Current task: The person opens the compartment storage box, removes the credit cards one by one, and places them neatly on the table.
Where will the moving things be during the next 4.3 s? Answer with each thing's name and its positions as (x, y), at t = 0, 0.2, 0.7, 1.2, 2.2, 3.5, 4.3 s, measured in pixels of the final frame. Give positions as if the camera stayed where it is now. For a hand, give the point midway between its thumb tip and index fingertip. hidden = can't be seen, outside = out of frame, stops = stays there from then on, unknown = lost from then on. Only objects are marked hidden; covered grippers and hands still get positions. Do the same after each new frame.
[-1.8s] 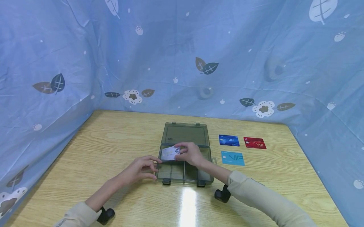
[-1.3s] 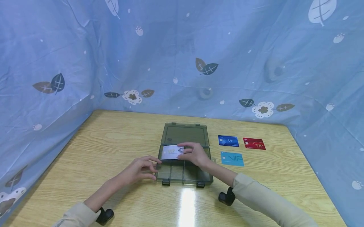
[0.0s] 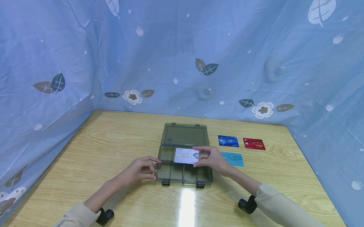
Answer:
white credit card: (187, 156) (189, 158) (200, 161) (212, 163) (236, 162) (260, 162) (264, 162)
right hand: (194, 157) (197, 158) (208, 161) (219, 163) (243, 163) (267, 162) (271, 161)

